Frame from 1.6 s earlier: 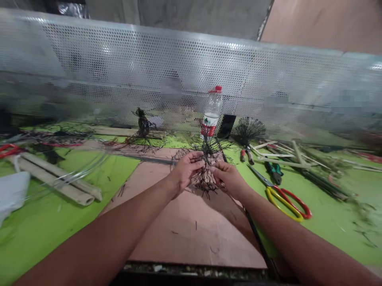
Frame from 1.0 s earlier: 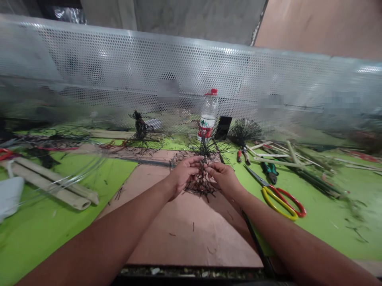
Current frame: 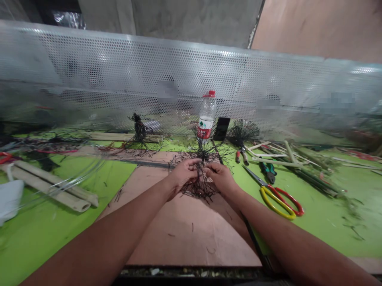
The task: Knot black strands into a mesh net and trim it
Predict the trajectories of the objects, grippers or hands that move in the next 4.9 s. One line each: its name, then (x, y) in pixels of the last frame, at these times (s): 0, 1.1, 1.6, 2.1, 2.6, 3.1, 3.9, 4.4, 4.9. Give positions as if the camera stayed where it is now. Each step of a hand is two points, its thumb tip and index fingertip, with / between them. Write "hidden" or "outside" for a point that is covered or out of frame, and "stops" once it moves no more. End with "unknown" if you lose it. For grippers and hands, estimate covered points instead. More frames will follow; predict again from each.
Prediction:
left hand: (204, 172)/(202, 160) (200, 168)/(200, 157) (200, 166)/(200, 156) (198, 162)/(203, 156) (203, 168)/(206, 160) (204, 173)/(207, 167) (197, 163)/(196, 167) (198, 162)/(199, 166) (204, 166)/(206, 156)

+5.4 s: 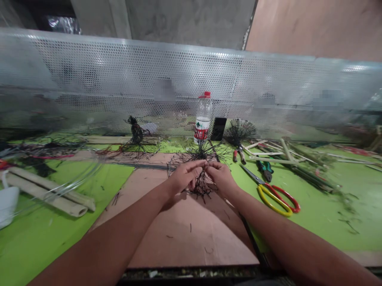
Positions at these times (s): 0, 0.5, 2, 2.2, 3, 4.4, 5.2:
left hand: (203, 169)/(206, 162) (201, 172)/(205, 159) (198, 172)/(203, 167) (199, 174)/(204, 170) (195, 165)/(196, 166) (200, 181)/(192, 181) (199, 177)/(193, 183)
right hand: (205, 168)/(205, 170) (203, 172)/(203, 174) (208, 173)/(207, 162) (207, 171)/(208, 160) (207, 170)/(207, 157) (217, 165)/(216, 165) (226, 159)/(227, 162)

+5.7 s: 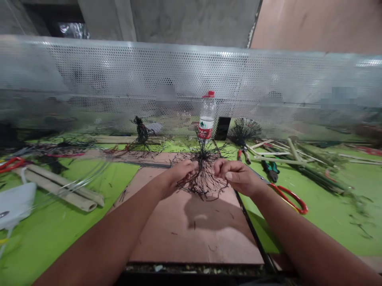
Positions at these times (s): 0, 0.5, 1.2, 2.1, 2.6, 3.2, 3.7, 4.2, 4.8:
left hand: (200, 165)/(195, 171) (202, 164)/(199, 170) (203, 168)/(199, 167) (208, 183)/(204, 180) (206, 167)/(199, 170) (205, 176)/(203, 166) (202, 171)/(201, 167) (200, 167)/(198, 168) (200, 167)/(197, 162)
right hand: (226, 179)/(225, 183) (219, 198)/(220, 210) (201, 177)/(206, 182) (209, 169)/(216, 174) (199, 188)/(200, 193) (200, 168)/(205, 173) (209, 165)/(215, 171) (211, 164)/(217, 170) (214, 162)/(218, 169)

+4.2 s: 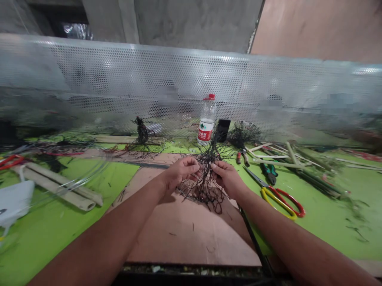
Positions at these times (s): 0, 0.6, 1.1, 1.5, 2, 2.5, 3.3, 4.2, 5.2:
left hand: (200, 168)/(198, 169) (200, 168)/(196, 163) (198, 169)/(198, 161) (199, 170)/(199, 158) (198, 168)/(200, 154) (198, 167)/(199, 152) (199, 166)/(201, 152) (206, 167)/(207, 158) (207, 165)/(204, 168)
right hand: (210, 165)/(216, 172) (213, 163)/(217, 170) (214, 164)/(219, 171) (215, 165)/(219, 172) (216, 164)/(221, 172) (214, 164)/(217, 168) (207, 178)/(205, 180) (210, 171)/(215, 178) (209, 169)/(213, 178)

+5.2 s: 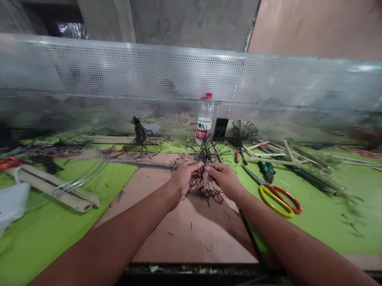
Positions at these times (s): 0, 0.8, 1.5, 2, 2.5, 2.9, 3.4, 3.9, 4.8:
left hand: (205, 164)/(202, 168) (207, 166)/(204, 174) (205, 165)/(202, 172) (205, 169)/(204, 174) (201, 173)/(208, 172) (202, 167)/(203, 165) (201, 165)/(199, 162) (199, 162)/(198, 156) (201, 172)/(212, 165)
right hand: (207, 168)/(211, 177) (206, 173)/(208, 179) (208, 168)/(210, 175) (208, 169)/(212, 176) (210, 170)/(209, 172) (210, 171)/(216, 178) (208, 173)/(214, 180) (209, 171)/(206, 170) (208, 167)/(207, 171)

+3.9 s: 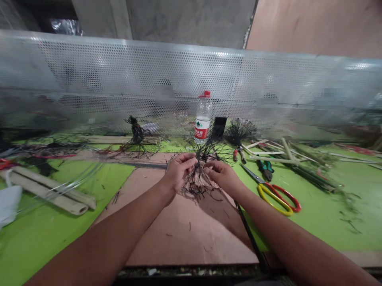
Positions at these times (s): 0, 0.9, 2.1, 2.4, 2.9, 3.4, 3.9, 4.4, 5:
left hand: (197, 161)/(196, 156) (199, 172)/(210, 165) (198, 162)/(196, 155) (199, 162)/(199, 156) (199, 164)/(201, 159) (202, 169)/(206, 169) (200, 166)/(199, 171) (198, 167)/(199, 170) (201, 174)/(205, 172)

